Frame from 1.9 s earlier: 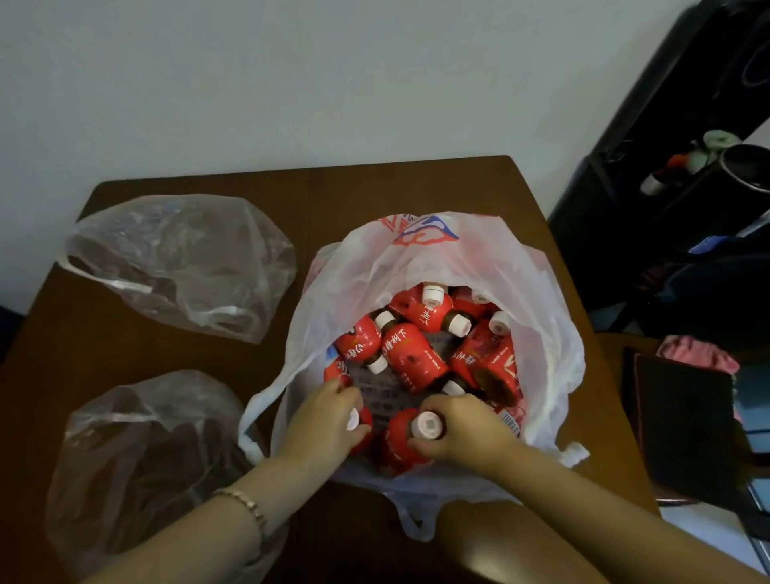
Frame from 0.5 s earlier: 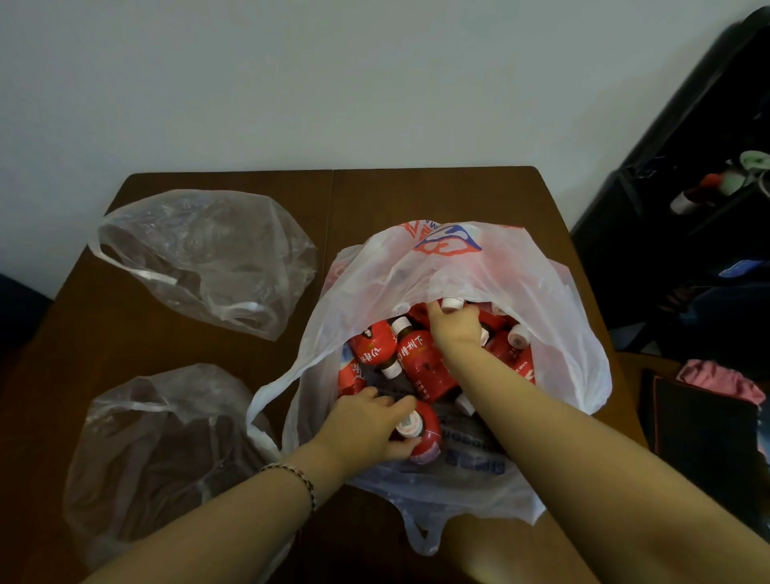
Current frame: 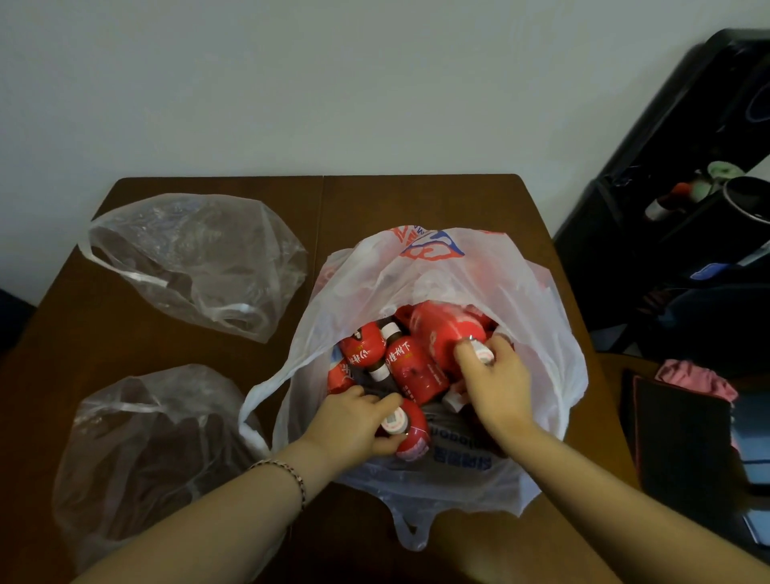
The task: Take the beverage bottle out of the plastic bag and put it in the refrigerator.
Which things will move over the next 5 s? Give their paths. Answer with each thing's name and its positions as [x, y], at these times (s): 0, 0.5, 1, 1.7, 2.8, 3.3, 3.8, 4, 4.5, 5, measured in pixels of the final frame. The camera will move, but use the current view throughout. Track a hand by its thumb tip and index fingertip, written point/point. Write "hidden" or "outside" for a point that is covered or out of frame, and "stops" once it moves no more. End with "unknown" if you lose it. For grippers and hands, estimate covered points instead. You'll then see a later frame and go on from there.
red juice bottle with white cap: [407, 431] [414, 432] [408, 421] outside hidden hidden hidden hidden hidden hidden
red juice bottle with white cap: [448, 334] [436, 386] [459, 386] outside hidden hidden hidden hidden hidden hidden
left hand: [403, 437]/[395, 415] [407, 448]/[396, 429] [414, 424]/[394, 379] unknown
right hand: [458, 339]/[466, 357] [435, 368]/[449, 350] [430, 345]/[442, 330] unknown

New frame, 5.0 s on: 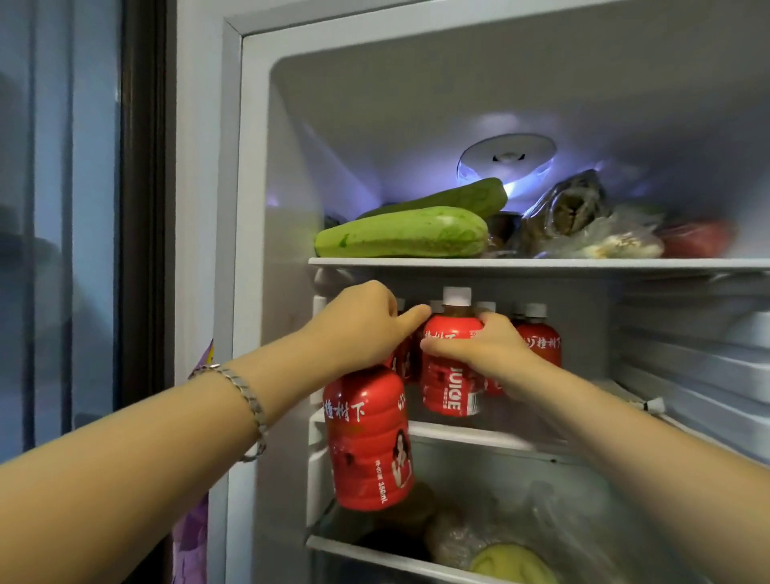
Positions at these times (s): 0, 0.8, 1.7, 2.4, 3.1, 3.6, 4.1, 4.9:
red juice bottle with white cap: [367, 434] [464, 377] [481, 352] [442, 369] hidden hidden hidden hidden
red juice bottle with white cap: [452, 361] [418, 377] [430, 353] [386, 364] hidden hidden hidden hidden
red juice bottle with white cap: [401, 355] [401, 355] [379, 339] [344, 363] hidden hidden hidden hidden
left hand: [431, 300]/[384, 334] [467, 281]/[442, 295] [438, 369]/[396, 316] outside unknown
right hand: [417, 345]/[438, 319] [423, 370]/[440, 327] [453, 358]/[508, 332] outside unknown

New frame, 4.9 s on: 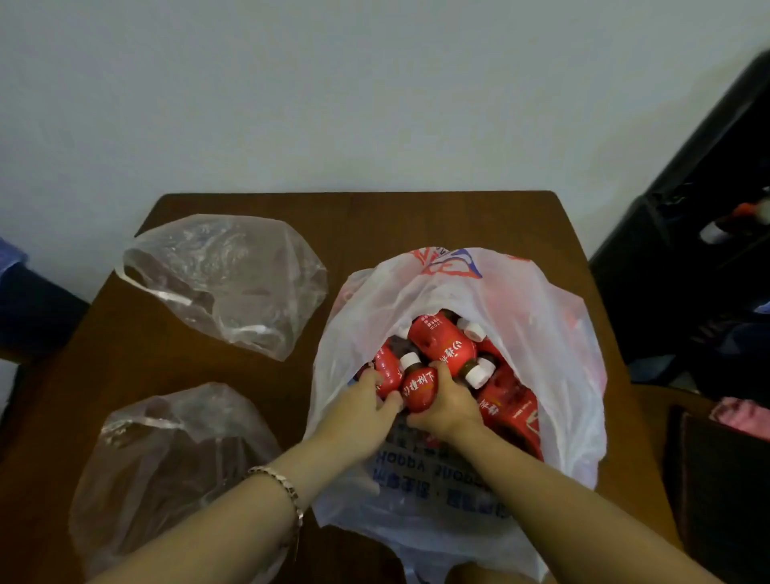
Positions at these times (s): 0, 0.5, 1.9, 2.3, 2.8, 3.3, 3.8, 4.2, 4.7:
red juice bottle with white cap: [417, 384] [399, 441] hidden [364, 469] [328, 539] [291, 529] [289, 534] outside hidden
red juice bottle with white cap: hidden hidden [423, 473] [453, 475] [387, 465] [349, 453] [349, 446] [334, 505] hidden
red juice bottle with white cap: [384, 370] [384, 370] [384, 370] [384, 370] [384, 370] [392, 381] [413, 440] [412, 440] hidden
left hand: [398, 385]/[395, 382] [412, 398]/[395, 403] [436, 495]/[411, 447] [460, 493]/[437, 468] [398, 457]/[378, 418] [357, 446]/[337, 413] [357, 436]/[329, 401] [334, 487]/[268, 480] unknown
right hand: [404, 419]/[430, 362] [410, 464]/[419, 385] [420, 471]/[414, 454] [445, 485]/[448, 464] [401, 440]/[387, 424] [374, 413]/[372, 390] [399, 420]/[418, 407] [340, 453]/[349, 397] unknown

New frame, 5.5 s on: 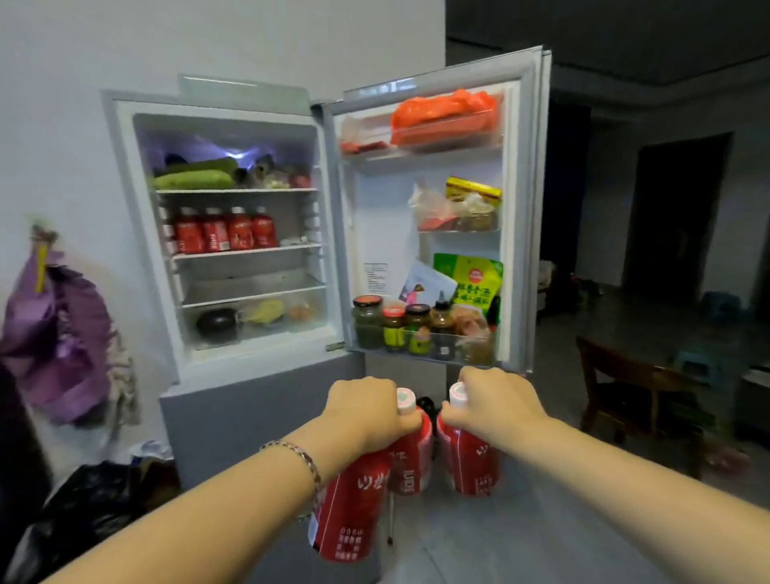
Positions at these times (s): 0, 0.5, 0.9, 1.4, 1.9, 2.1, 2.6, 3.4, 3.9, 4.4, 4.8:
red juice bottle with white cap: [350, 500] [252, 314] [207, 271] [195, 249] [202, 250] [203, 250] [207, 257] [210, 265] [211, 266] [214, 267] [203, 270]
red juice bottle with white cap: [409, 449] [282, 304] [234, 264] [226, 254] [230, 257] [227, 253] [234, 267] [235, 281] [234, 279] [239, 277] [225, 277]
red juice bottle with white cap: [469, 450] [317, 304] [269, 254] [254, 228] stops
left hand: [422, 405]/[392, 408] [287, 275]/[262, 282] [235, 240]/[217, 244] [228, 234]/[210, 236] [233, 237]/[215, 241] [231, 237]/[216, 241] [237, 247]/[224, 250] [211, 264]/[194, 261] [222, 275]/[205, 266] [221, 274]/[201, 264] [209, 291]/[192, 287]
right hand: [440, 397]/[468, 397] [294, 273]/[309, 269] [262, 223]/[272, 221] [247, 205]/[260, 203] [241, 231]/[256, 211] [210, 247]/[214, 223] [222, 276]/[231, 256] [223, 286]/[235, 273] [222, 282]/[235, 277] [227, 281]/[246, 274] [214, 282]/[234, 279]

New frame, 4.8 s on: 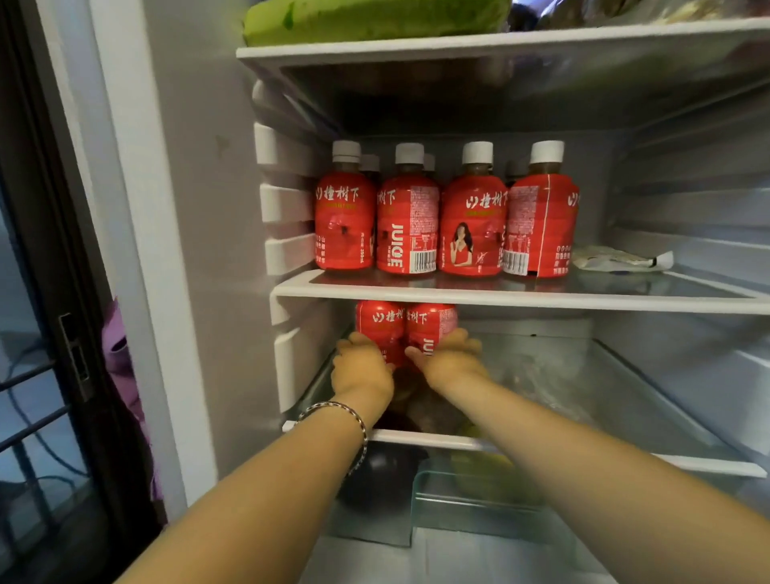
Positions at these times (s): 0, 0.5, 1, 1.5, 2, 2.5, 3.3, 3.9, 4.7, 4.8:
red juice bottle with white cap: [380, 331] [368, 318] [366, 316] [366, 316] hidden hidden hidden hidden hidden hidden
red juice bottle with white cap: [431, 331] [412, 323] [414, 331] [414, 331] [414, 331] hidden hidden hidden hidden hidden
left hand: [390, 365]/[358, 345] [387, 349]/[385, 332] [395, 354]/[387, 346] [463, 325]/[445, 351] [451, 223]/[427, 178] [465, 240]/[456, 236] unknown
right hand: [404, 345]/[449, 337] [414, 346]/[416, 335] [415, 362]/[411, 341] [528, 214]/[582, 191] [460, 237]/[586, 172] [527, 245]/[549, 252] unknown

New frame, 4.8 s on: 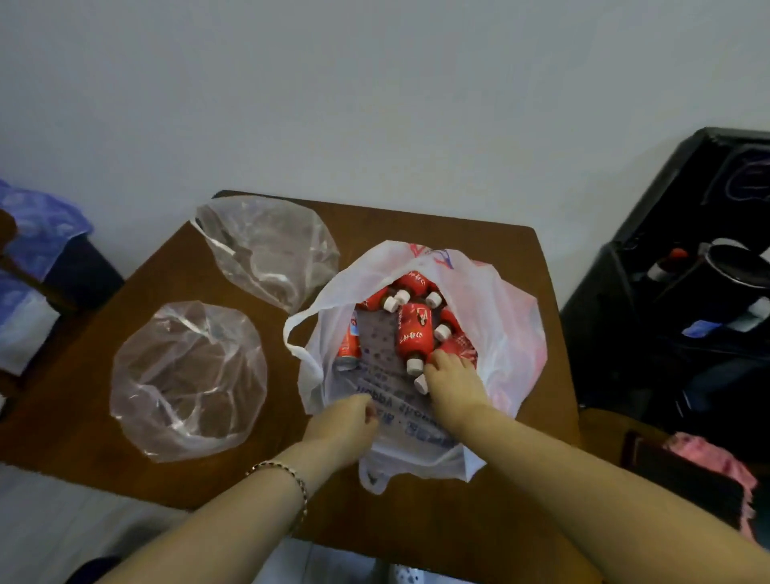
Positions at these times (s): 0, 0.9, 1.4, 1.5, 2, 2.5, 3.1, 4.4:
red juice bottle with white cap: hidden [406, 331] [354, 370] [355, 376] [360, 368] [343, 386] [320, 410] outside
red juice bottle with white cap: hidden hidden [449, 350] [448, 353] [419, 355] [384, 376] [376, 370] outside
red juice bottle with white cap: [415, 332] [415, 332] [415, 332] [415, 332] [415, 332] [415, 332] [411, 324] outside
left hand: [378, 412]/[379, 425] [388, 303]/[396, 316] [366, 340]/[360, 342] [374, 347]/[371, 342] [394, 378]/[380, 348] [383, 400]/[380, 376] [380, 370]/[373, 344] outside
right hand: [430, 385]/[423, 366] [399, 330]/[422, 307] [420, 380]/[421, 368] [418, 382]/[420, 377] [416, 352]/[416, 348] [373, 378]/[379, 363] [391, 360]/[379, 350] outside

